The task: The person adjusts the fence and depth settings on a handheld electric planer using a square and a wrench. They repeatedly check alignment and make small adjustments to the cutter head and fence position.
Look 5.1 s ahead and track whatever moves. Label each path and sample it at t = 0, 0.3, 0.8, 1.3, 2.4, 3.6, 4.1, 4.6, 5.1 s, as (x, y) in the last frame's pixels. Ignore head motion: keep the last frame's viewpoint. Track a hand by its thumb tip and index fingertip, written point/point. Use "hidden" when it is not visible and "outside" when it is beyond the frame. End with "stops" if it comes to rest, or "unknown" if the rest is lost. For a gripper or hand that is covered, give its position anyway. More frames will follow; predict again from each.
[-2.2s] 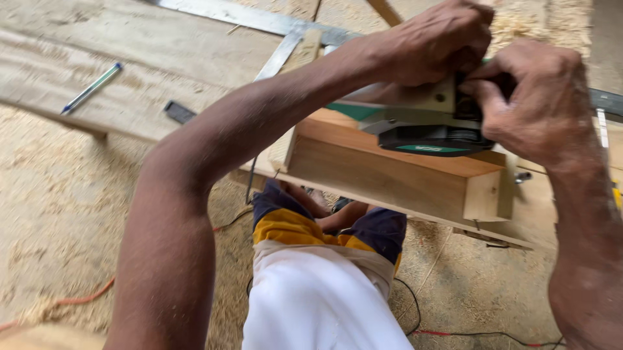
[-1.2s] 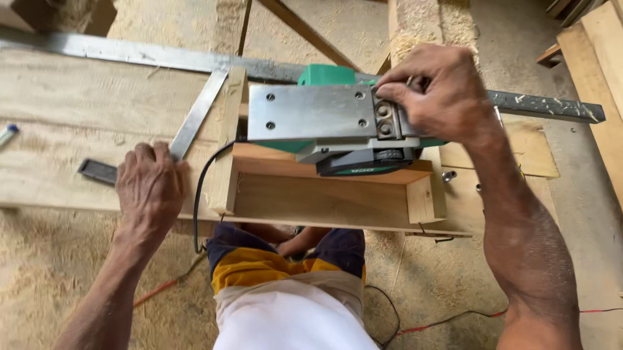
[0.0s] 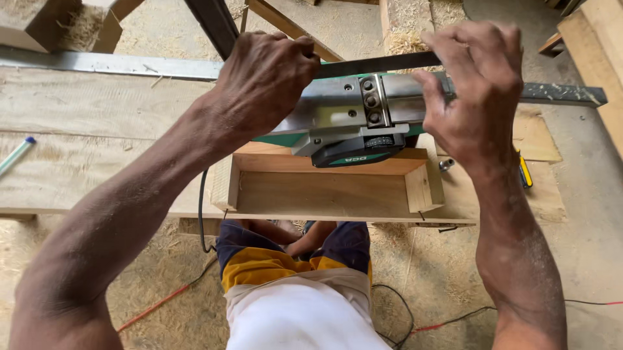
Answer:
steel try square with black handle: (329, 70) (344, 74) (314, 74) (322, 70) (319, 73) stops
left hand: (299, 66)/(291, 73) (316, 68)/(330, 53) (275, 82)/(270, 55) (285, 83)/(277, 69) stops
right hand: (416, 74)/(425, 54) (411, 67)/(406, 64) (418, 63)/(410, 58) (378, 157)/(389, 136) (375, 154)/(375, 143) (427, 65)/(423, 61) stops

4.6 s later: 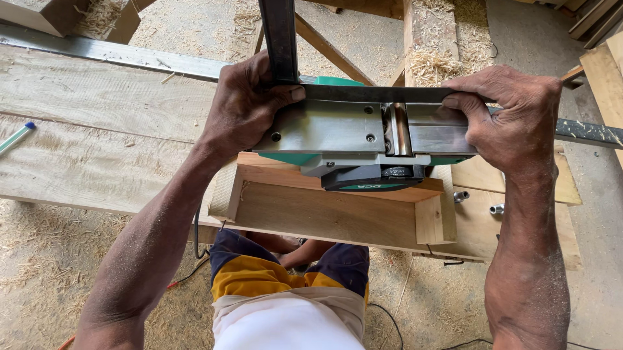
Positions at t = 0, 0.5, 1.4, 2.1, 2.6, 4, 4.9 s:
right hand: (455, 89)/(450, 86) (455, 90)/(448, 86) (455, 91)/(448, 88) (386, 193)/(394, 172) (388, 189)/(401, 171) (385, 187)/(393, 173) (386, 186)/(396, 172)

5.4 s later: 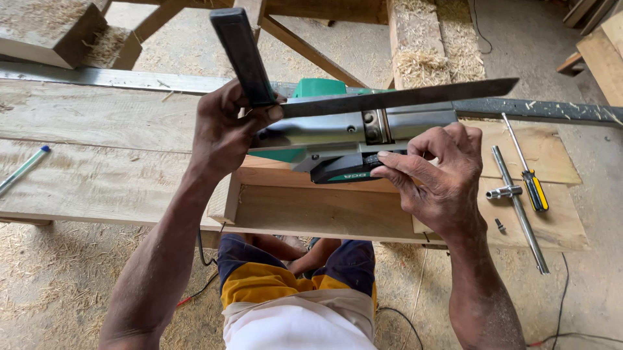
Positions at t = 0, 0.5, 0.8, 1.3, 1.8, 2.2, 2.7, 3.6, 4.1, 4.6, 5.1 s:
steel try square with black handle: (316, 108) (321, 130) (321, 130) (321, 130) (320, 130) (319, 130) (319, 130) (320, 131) (321, 130) (321, 131) (316, 110)
left hand: (278, 116)/(274, 102) (288, 139)/(284, 124) (289, 139)/(285, 124) (288, 139)/(286, 125) (288, 139)/(285, 126) (289, 139)/(285, 125) (291, 139)/(285, 125) (290, 138)/(285, 125) (290, 138)/(284, 126) (289, 139)/(284, 125) (273, 127)/(266, 107)
right hand: (373, 176)/(382, 159) (373, 174)/(381, 159) (372, 173)/(379, 158) (373, 174)/(374, 157) (435, 121)/(444, 106) (434, 122)/(436, 114) (433, 122)/(435, 117) (432, 124)/(434, 118) (433, 119)/(435, 117) (432, 121)/(434, 116) (384, 171)/(390, 158)

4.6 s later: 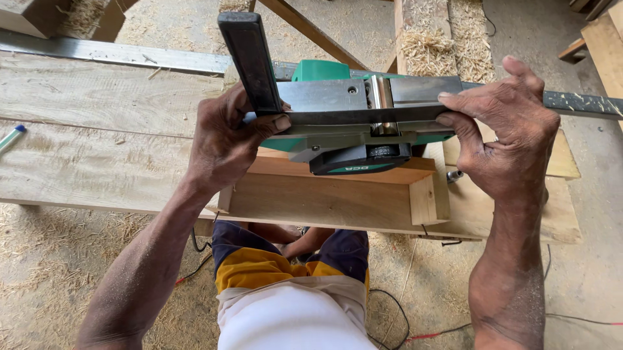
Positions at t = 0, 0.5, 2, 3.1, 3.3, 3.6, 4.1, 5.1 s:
steel try square with black handle: (321, 118) (317, 95) (302, 96) (307, 95) (309, 105) (315, 119) stops
left hand: (287, 125)/(282, 110) (270, 112)/(262, 90) (266, 106)/(258, 95) (264, 107)/(258, 95) (267, 115)/(262, 100) (277, 125)/(273, 106) stops
right hand: (440, 111)/(444, 105) (387, 163)/(394, 150) (374, 122)/(384, 116) (379, 129)/(387, 122) (391, 134)/(391, 125) (377, 170)/(392, 149) (382, 164)/(387, 148) (428, 114)/(433, 101)

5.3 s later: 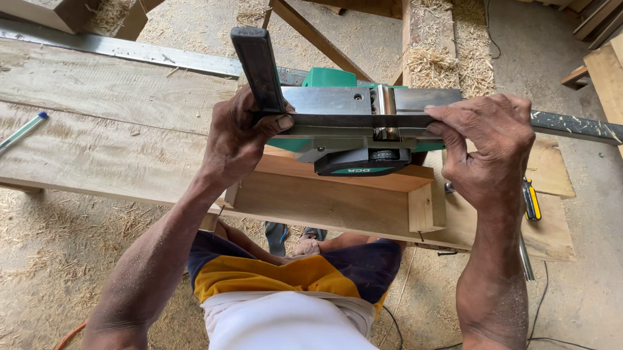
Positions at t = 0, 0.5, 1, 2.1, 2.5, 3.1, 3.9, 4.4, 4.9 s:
steel try square with black handle: (323, 121) (324, 120) (323, 121) (324, 121) (324, 121) (321, 117) (480, 173) (475, 174) (529, 89)
left hand: (290, 124)/(287, 110) (292, 123)/(286, 111) (292, 122)/(286, 110) (294, 125)/(287, 111) (294, 125)/(289, 113) (291, 120)/(285, 106) (386, 82)/(387, 80) stops
right hand: (430, 120)/(432, 112) (437, 119)/(432, 113) (440, 118)/(430, 112) (376, 168)/(384, 152) (378, 168)/(381, 153) (399, 153)/(413, 136) (482, 192)/(490, 184) (475, 193)/(482, 189) (513, 167)/(533, 156)

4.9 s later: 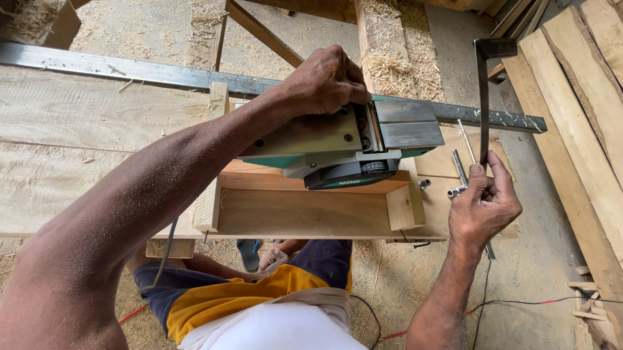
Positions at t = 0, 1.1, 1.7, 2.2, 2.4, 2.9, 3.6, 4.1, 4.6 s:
steel try square with black handle: (484, 97) (339, 94) (324, 99) stops
left hand: (367, 97)/(366, 91) (307, 92)/(312, 54) (293, 97)/(287, 81) (294, 100)/(289, 87) stops
right hand: (476, 165)/(491, 154) (423, 100)/(428, 97) (401, 98)/(405, 90) (370, 189)/(380, 163) (370, 187)/(377, 166) (368, 186)/(370, 169) (366, 185)/(370, 168) (368, 183)/(372, 166) (388, 159)/(390, 151)

